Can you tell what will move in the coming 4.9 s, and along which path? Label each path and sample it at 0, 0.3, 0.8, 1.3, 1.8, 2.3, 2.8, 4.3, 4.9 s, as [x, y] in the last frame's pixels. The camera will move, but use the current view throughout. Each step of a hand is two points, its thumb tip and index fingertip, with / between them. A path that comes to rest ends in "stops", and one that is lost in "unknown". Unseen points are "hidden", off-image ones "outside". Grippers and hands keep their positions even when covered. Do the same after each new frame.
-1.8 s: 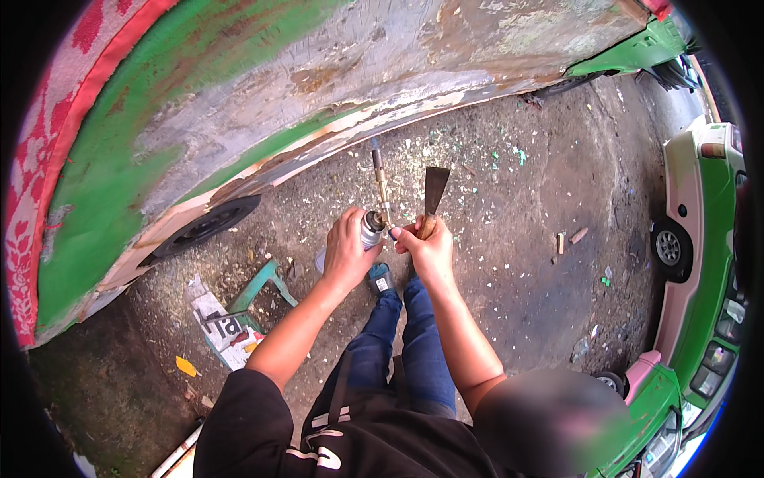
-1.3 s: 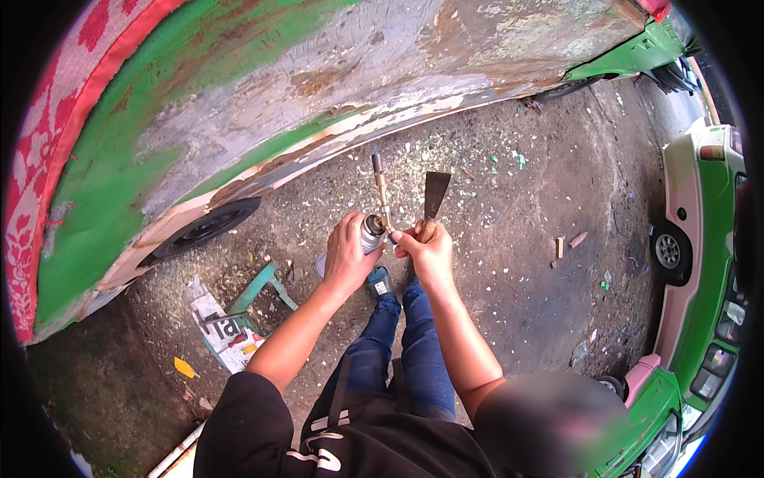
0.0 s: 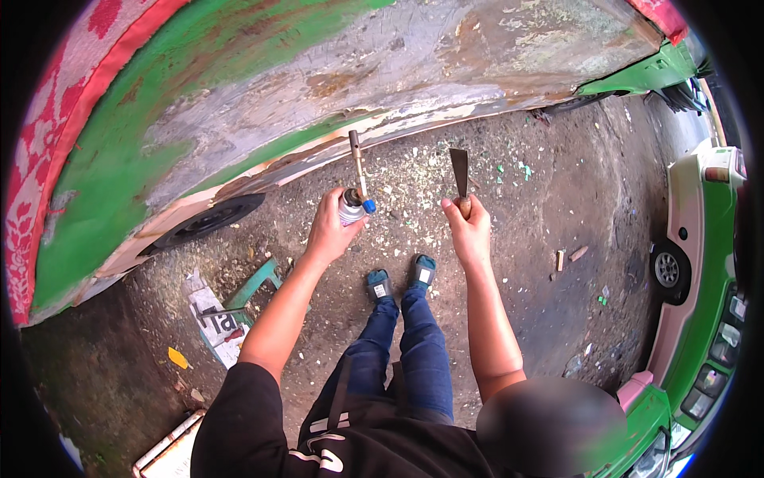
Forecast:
gas canister blowtorch with blue knob: [353, 200] [350, 187] [351, 194] [347, 199] [321, 225] [317, 232] [318, 230] [320, 233] [318, 223]
metal paint scraper with wooden handle: [462, 186] [461, 193] [457, 189] [434, 168] [383, 121] [381, 114] [376, 112] [375, 116] [364, 111]
left hand: [365, 220]/[343, 189] [363, 208]/[341, 178] [363, 213]/[340, 183] [361, 219]/[338, 189] [334, 244]/[311, 213] [330, 252]/[307, 221] [332, 250]/[309, 218] [333, 252]/[312, 223] [332, 243]/[311, 213]
right hand: [443, 202]/[453, 215] [445, 207]/[453, 219] [455, 214]/[460, 202] [439, 188]/[445, 170] [398, 132]/[401, 117] [395, 122]/[396, 107] [390, 120]/[387, 107] [392, 122]/[392, 115] [388, 124]/[381, 115]

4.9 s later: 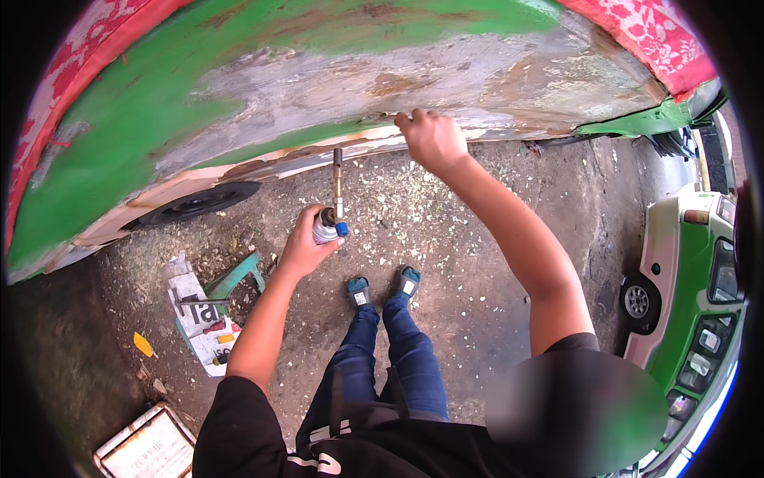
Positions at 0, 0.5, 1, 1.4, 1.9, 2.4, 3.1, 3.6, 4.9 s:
metal paint scraper with wooden handle: [395, 117] [389, 117] [394, 117] [394, 117] [390, 116] [398, 118] [399, 121] [400, 131] [380, 136]
right hand: [416, 134]/[410, 123] [412, 130]/[405, 117] [412, 130]/[406, 124] [416, 132]/[406, 120] [414, 131]/[407, 118] [417, 129]/[411, 123] [409, 133]/[407, 129] [409, 138]/[407, 135] [395, 141]/[395, 139]

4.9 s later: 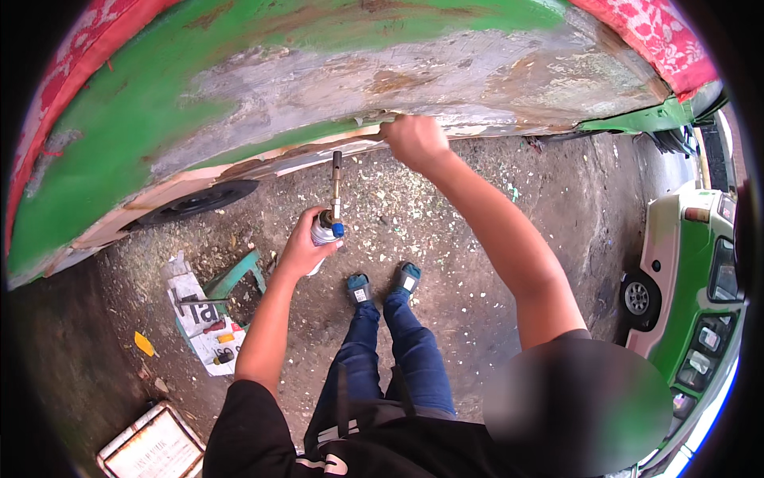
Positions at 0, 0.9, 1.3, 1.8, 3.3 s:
gas canister blowtorch with blue knob: [328, 221] [320, 223] [325, 224] [351, 231] [374, 194]
metal paint scraper with wooden handle: [380, 134] [379, 117] [385, 120] [422, 137] [461, 169]
left hand: [340, 245]/[324, 211] [331, 247]/[315, 213] [336, 248]/[321, 212] [362, 254]/[347, 218] [387, 216]/[372, 185]
right hand: [395, 139]/[395, 137] [403, 130]/[396, 124] [395, 135]/[391, 130] [436, 148]/[440, 140] [467, 180]/[471, 171]

